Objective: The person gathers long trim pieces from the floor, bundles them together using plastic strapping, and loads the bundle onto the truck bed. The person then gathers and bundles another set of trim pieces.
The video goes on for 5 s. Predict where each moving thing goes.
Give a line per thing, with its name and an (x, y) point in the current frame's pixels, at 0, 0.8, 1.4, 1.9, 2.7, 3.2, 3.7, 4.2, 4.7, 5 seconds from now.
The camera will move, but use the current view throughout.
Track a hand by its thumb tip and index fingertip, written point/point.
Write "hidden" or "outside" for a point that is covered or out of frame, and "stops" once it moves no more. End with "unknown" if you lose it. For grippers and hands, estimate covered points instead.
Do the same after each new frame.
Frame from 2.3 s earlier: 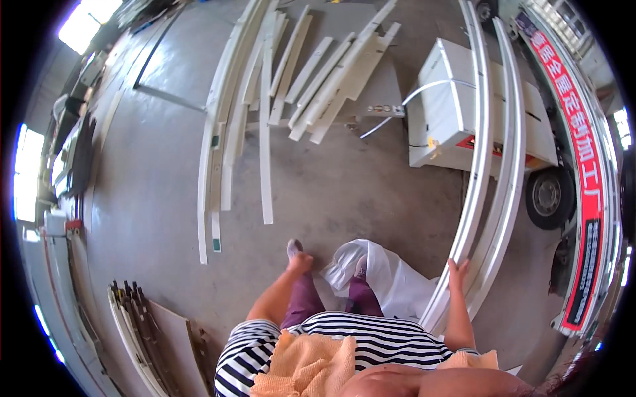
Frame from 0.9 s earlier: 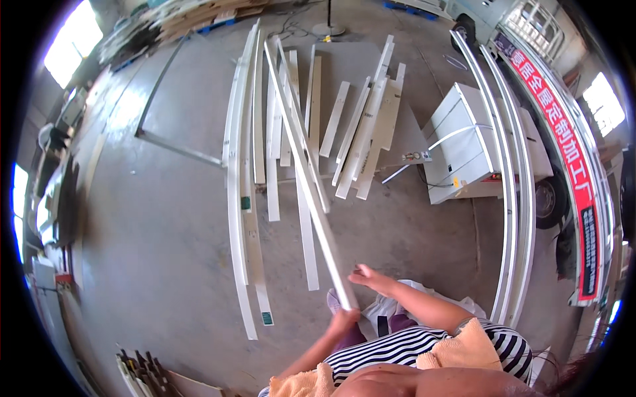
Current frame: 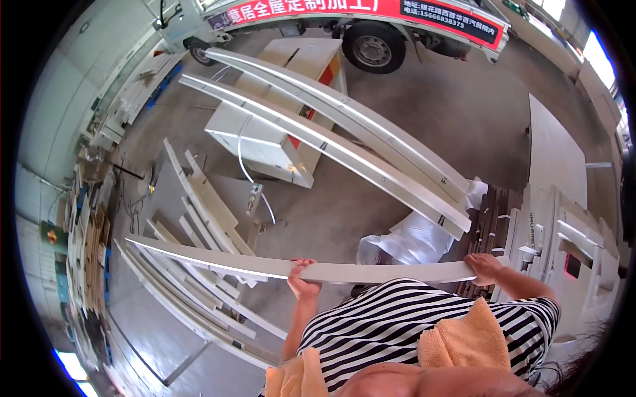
bundle of long white trim pieces: (338, 139) (338, 139) (303, 138) (291, 134) (300, 126) (316, 113) (321, 95) (319, 79) (318, 65) (317, 67)
single long white trim piece: (318, 272) (297, 159) (289, 149) (281, 141) hidden hidden hidden hidden hidden hidden
left hand: (300, 266)/(294, 260) (306, 167)/(302, 162) (312, 155)/(313, 158) (313, 153)/(315, 157) (321, 138)/(321, 144) (330, 120)/(328, 124) (335, 98)/(333, 103) (342, 78)/(339, 84) stops
right hand: (472, 279)/(466, 263) (427, 252)/(419, 236) (356, 163)/(364, 150) (339, 169)/(351, 165) (346, 157)/(353, 147) (366, 127)/(373, 131) (369, 104)/(373, 109) (373, 81)/(379, 83) (372, 68)/(374, 61) (371, 68)/(372, 60)

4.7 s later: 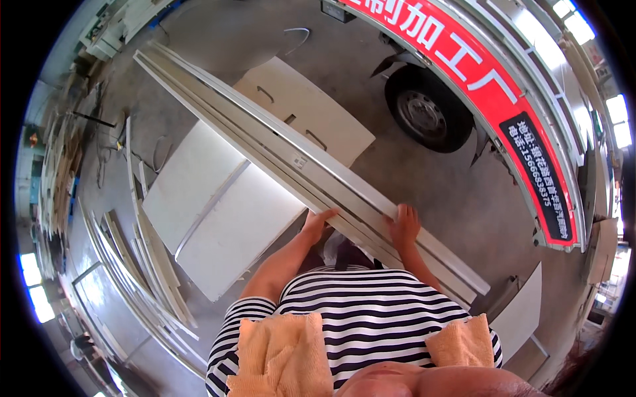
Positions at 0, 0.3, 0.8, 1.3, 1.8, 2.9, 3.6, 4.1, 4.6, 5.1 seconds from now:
bundle of long white trim pieces: (308, 181) (307, 180) (302, 174) (300, 173) (296, 178) (296, 170) (320, 190) (324, 172) (307, 136) (290, 136)
white plastic strap: (204, 215) (204, 215) (204, 215) (204, 215) (204, 215) (204, 215) (204, 215) (204, 215) (228, 213) (202, 203)
left hand: (337, 211)/(332, 202) (338, 212)/(332, 204) (342, 220)/(335, 210) (340, 218)/(335, 211) (304, 204)/(301, 210) (274, 157)/(257, 157) (264, 145)/(268, 143) (279, 177)/(279, 170) (191, 251)/(190, 267) (189, 205)/(188, 196)
right hand: (388, 218)/(400, 210) (387, 214)/(399, 203) (375, 235)/(377, 219) (373, 219)/(382, 204) (375, 206)/(384, 197) (361, 230)/(372, 203) (366, 228)/(376, 194) (377, 239)/(385, 204) (387, 234)/(397, 197) (254, 177)/(240, 161)

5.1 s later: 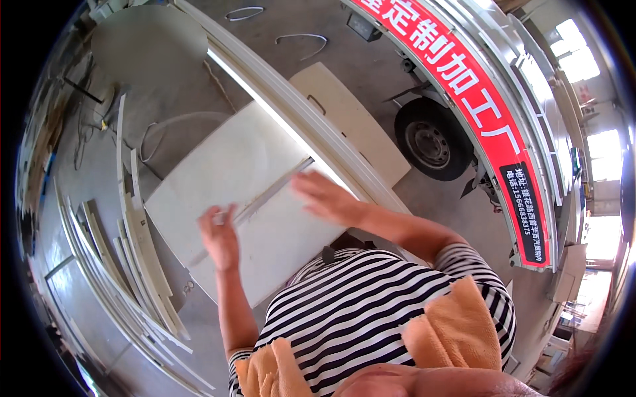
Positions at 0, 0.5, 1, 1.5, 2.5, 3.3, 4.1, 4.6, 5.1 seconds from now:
bundle of long white trim pieces: (333, 154) (333, 154) (333, 154) (333, 154) (334, 164) (339, 158) (346, 176) (352, 190) (345, 161)
white plastic strap: (221, 213) (326, 138) (332, 116) (332, 126) (399, 219) stops
white plastic strap: hidden hidden hidden hidden hidden hidden hidden (247, 205) (228, 224)
left hand: (220, 218)/(221, 209) (173, 262)/(164, 243) (183, 251)/(172, 229) (197, 246)/(187, 227) (294, 219)/(286, 208) (287, 236)/(283, 231) (323, 244)/(317, 230) (320, 244)/(315, 234) (201, 242)/(191, 261)
right hand: (317, 200)/(306, 181) (392, 100)/(390, 102) (351, 120)/(346, 122) (347, 143)/(355, 134) (384, 242)/(403, 209) (370, 220)/(381, 186) (379, 230)/(385, 198) (418, 277)/(423, 252) (420, 265)/(425, 241)

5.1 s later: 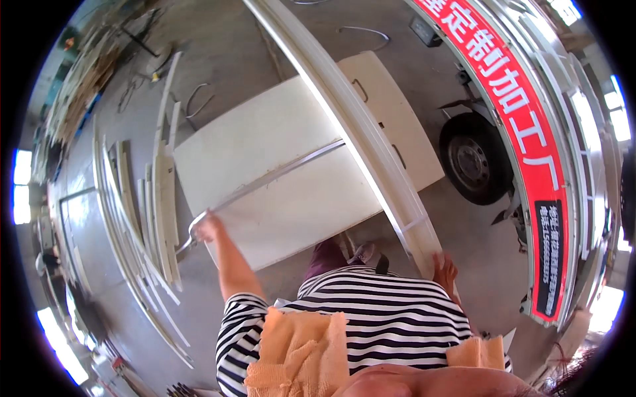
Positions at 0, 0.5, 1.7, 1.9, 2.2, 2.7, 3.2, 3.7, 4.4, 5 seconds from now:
bundle of long white trim pieces: (370, 154) (357, 148) (357, 148) (372, 169) (375, 192) (390, 224) (396, 244) (396, 238) (412, 236) (490, 180)
white plastic strap: (238, 195) (227, 78) (375, 79) (384, 50) (414, 106) (483, 178) stops
left hand: (209, 208)/(195, 225) (229, 170)/(240, 152) (160, 177)/(162, 165) (196, 152)/(198, 141) (282, 116)/(279, 111) (348, 198)/(344, 199) (364, 201)/(364, 201) (373, 222)/(371, 189) (390, 219)/(383, 185) (469, 121)/(470, 122)
right hand: (426, 278)/(437, 253) (317, 184)/(307, 160) (388, 167)/(399, 162) (408, 235)/(410, 232) (417, 258)/(416, 257) (431, 294)/(427, 298) (426, 277)/(418, 274) (414, 267)/(409, 264) (427, 272)/(424, 269) (483, 281)/(489, 280)

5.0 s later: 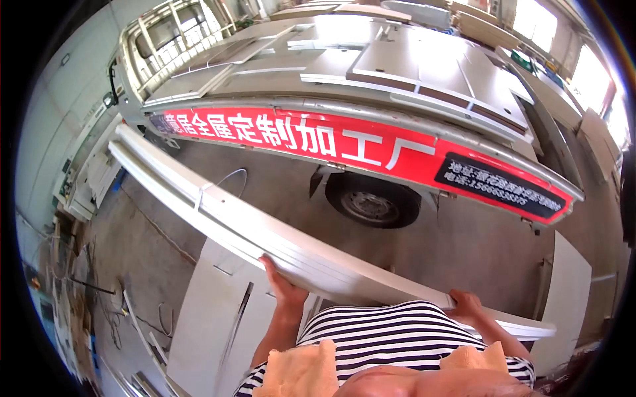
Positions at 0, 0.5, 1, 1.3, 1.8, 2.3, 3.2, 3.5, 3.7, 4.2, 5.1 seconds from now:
bundle of long white trim pieces: (328, 270) (375, 142) (318, 81) (282, 69) (259, 82) (302, 89) (384, 91) (398, 103) (398, 109) (393, 112) (355, 108)
left hand: (261, 257)/(282, 238) (293, 127)/(313, 118) (266, 74)/(280, 72) (237, 69)/(245, 71) (217, 81)/(222, 84) (277, 98)/(274, 73) (290, 78)/(297, 60) (281, 91)/(294, 62) (280, 96)/(291, 64) (280, 87)/(290, 66) (269, 95)/(288, 68)
right hand: (443, 312)/(453, 301) (491, 199)/(512, 189) (429, 89)/(454, 93) (348, 58)/(376, 67) (300, 63)/(327, 72) (280, 70)/(301, 82) (451, 102)/(466, 94) (443, 97)/(461, 91) (439, 105)/(458, 97) (433, 94)/(450, 87) (435, 114)/(448, 103)

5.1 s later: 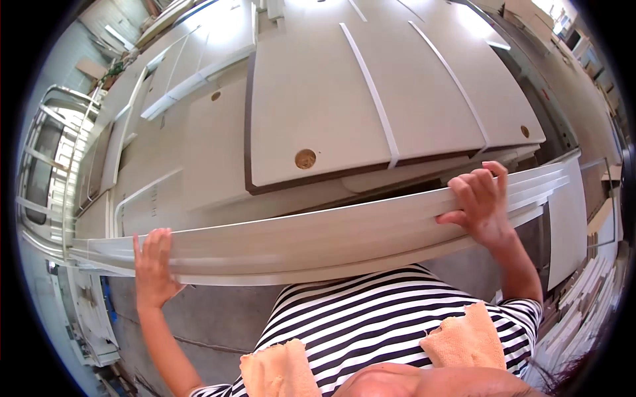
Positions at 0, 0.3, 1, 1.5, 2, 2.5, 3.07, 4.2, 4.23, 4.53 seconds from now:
bundle of long white trim pieces: (303, 246) (304, 242) (344, 219) (344, 219) (370, 213) (379, 218) (390, 207) (268, 221) (273, 222) (305, 213)
left hand: (178, 271)/(164, 230) (207, 282)/(181, 237) (216, 270)/(183, 216) (266, 185)/(278, 150) (267, 263)/(245, 213) (259, 266)/(235, 226) (260, 252)/(236, 210) (158, 222)/(153, 227) (154, 227)/(149, 233) (202, 185)/(200, 182)
right hand: (441, 214)/(457, 183) (459, 216)/(467, 191) (475, 177)/(493, 148) (488, 144)/(489, 115) (538, 169)/(539, 168) (545, 168)/(546, 167) (534, 165)/(529, 161) (476, 174)/(475, 168) (468, 170)/(468, 165) (521, 123)/(535, 117)

